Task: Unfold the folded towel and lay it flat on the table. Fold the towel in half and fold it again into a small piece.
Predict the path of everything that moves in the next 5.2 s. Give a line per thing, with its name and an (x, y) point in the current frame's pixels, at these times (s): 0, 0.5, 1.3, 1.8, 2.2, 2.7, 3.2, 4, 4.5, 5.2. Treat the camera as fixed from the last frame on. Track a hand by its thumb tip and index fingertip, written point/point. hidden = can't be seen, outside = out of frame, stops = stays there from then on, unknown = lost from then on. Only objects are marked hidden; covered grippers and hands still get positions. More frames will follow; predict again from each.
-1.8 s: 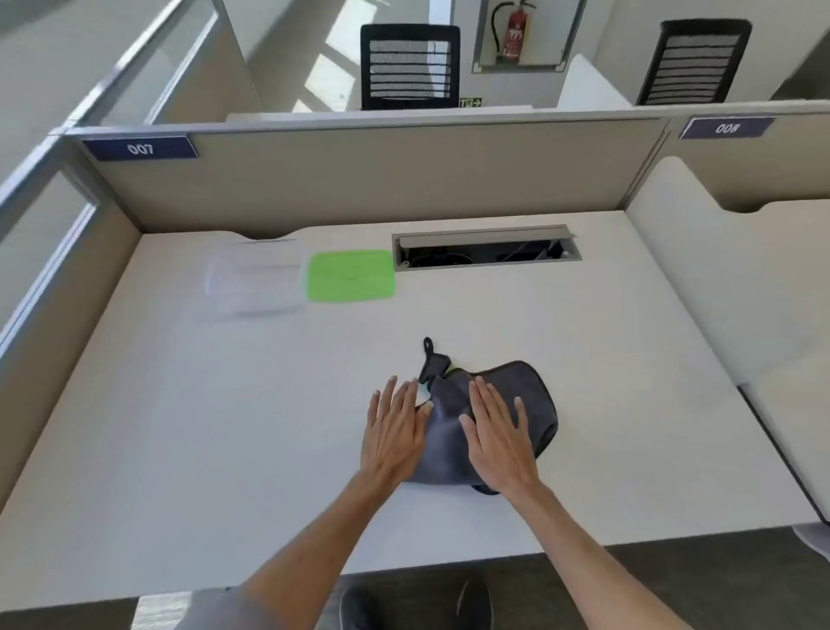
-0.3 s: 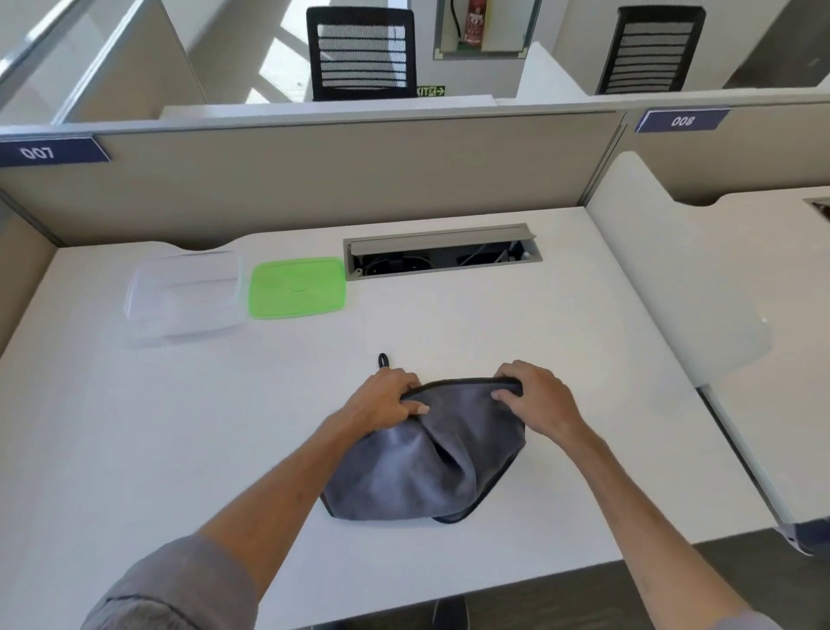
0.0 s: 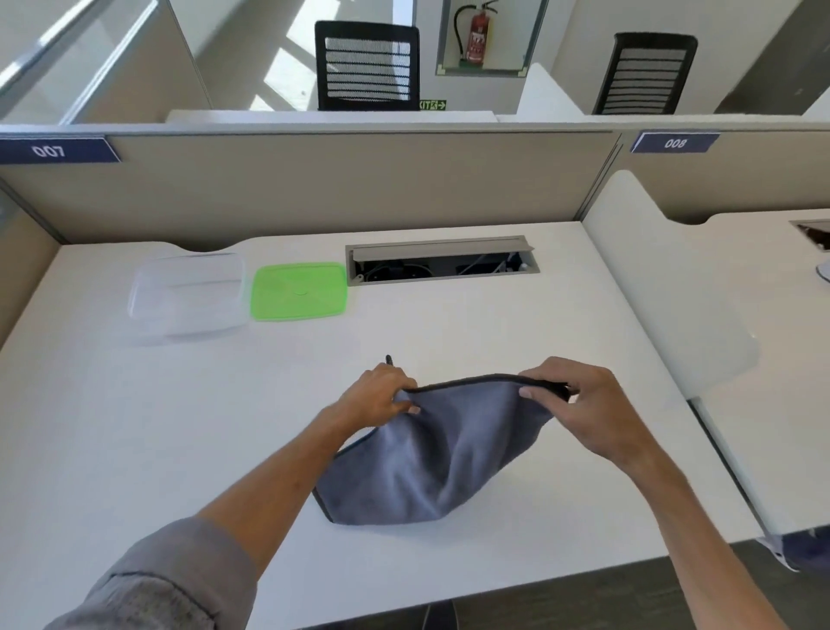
gray and green towel: (434, 448) (467, 410) (428, 479) (411, 323) (408, 346) (415, 443) (417, 445) (414, 398) (413, 390) (405, 389)
left hand: (418, 406)/(412, 392) (356, 333)/(353, 335) (294, 455)/(292, 448) (293, 268)/(290, 262) (290, 374)/(291, 364) (319, 550)/(318, 544) (328, 549)/(325, 540) (319, 369)/(314, 377) (325, 353)/(319, 361) (325, 363)/(316, 348)
right hand: (529, 393)/(518, 388) (604, 367)/(594, 354) (565, 428)/(549, 421) (546, 271)/(536, 256) (566, 366)/(556, 353) (526, 540)/(509, 523) (533, 539)/(504, 507) (503, 373)/(500, 372) (489, 357)/(491, 358) (472, 375)/(478, 355)

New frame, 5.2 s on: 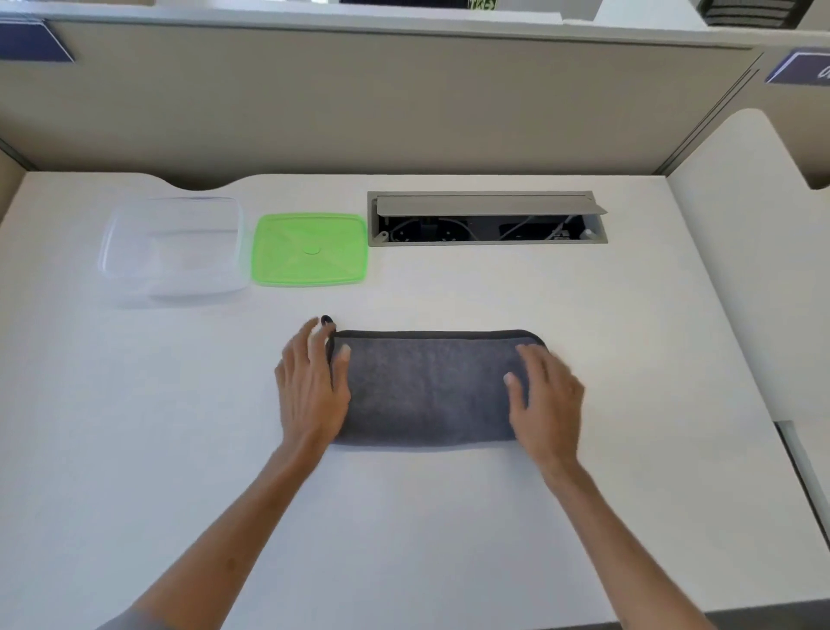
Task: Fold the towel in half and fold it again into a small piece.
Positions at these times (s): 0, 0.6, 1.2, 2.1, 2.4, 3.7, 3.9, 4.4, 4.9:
gray and green towel: (434, 388) (439, 392) (430, 390) (386, 386) (383, 387) (398, 403) (402, 405) (409, 413) (379, 396)
left hand: (339, 352)/(329, 330) (385, 420)/(377, 378) (438, 456)/(445, 422) (333, 389)/(332, 354) (320, 405)/(308, 358) (355, 371)/(347, 364) (353, 394)/(336, 388) (371, 385)/(355, 384) (325, 384)/(322, 368)
right hand: (517, 376)/(527, 351) (542, 425)/(579, 403) (512, 406)/(529, 402) (387, 451)/(391, 401) (385, 447)/(385, 403) (454, 390)/(453, 382) (447, 363)/(456, 349) (440, 404)/(446, 406) (419, 383)/(422, 372)

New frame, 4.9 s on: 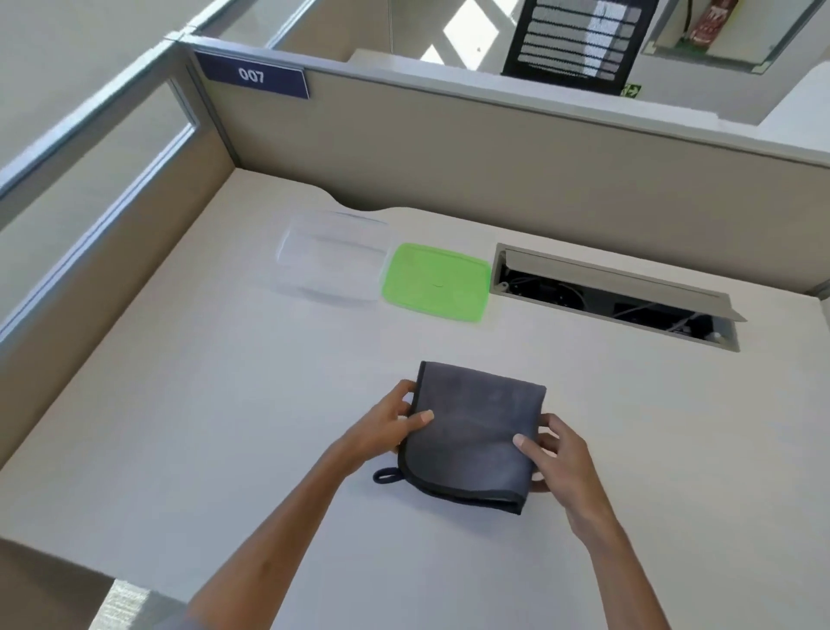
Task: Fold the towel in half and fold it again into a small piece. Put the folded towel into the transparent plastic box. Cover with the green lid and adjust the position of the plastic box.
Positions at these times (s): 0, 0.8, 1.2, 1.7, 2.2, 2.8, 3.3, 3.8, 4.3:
gray and green towel: (473, 435) (321, 209) (327, 208) (323, 237) (312, 229) (319, 249) (322, 242) (316, 236) (316, 236)
left hand: (431, 408)/(429, 392) (288, 214)/(297, 192) (303, 218)/(300, 201) (292, 242)/(286, 223) (299, 207)/(300, 175) (294, 246)/(314, 230) (312, 236)/(316, 215) (374, 303)/(398, 292) (372, 345)/(399, 319)
right hand: (518, 435)/(522, 425) (383, 224)/(389, 216) (381, 221)/(387, 211) (373, 260)/(388, 248) (366, 226)/(387, 195) (369, 261)/(362, 250) (365, 248)/(369, 232) (449, 324)/(445, 299) (455, 328)/(449, 325)

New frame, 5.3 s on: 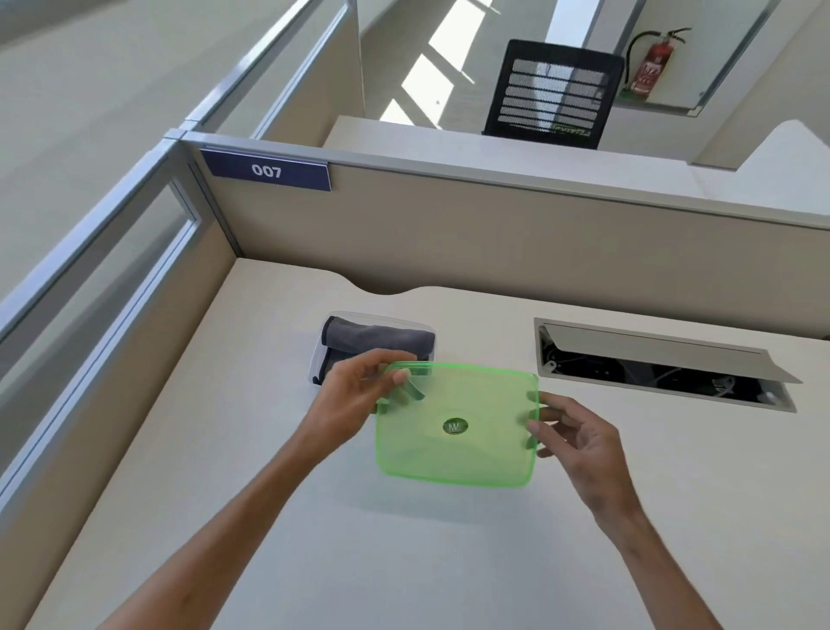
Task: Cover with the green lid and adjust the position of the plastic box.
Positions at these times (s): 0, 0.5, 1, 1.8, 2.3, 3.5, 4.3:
gray and green towel: (370, 343) (370, 343) (370, 343) (364, 360) stops
green plastic lid: (456, 425) (371, 353) (365, 352) (364, 354) stops
transparent plastic box: (370, 351) (370, 351) (370, 351) (363, 366) stops
left hand: (404, 370)/(411, 359) (316, 343)/(317, 329) (321, 347)/(310, 329) (318, 352)/(312, 357) (317, 352)/(317, 363) (327, 317)/(326, 326) (314, 380)/(307, 384)
right hand: (532, 426)/(531, 400) (441, 353)/(443, 341) (426, 352)/(434, 348) (427, 353)/(431, 361) (432, 358)/(436, 377) (420, 337)/(431, 344) (420, 403)/(429, 405)

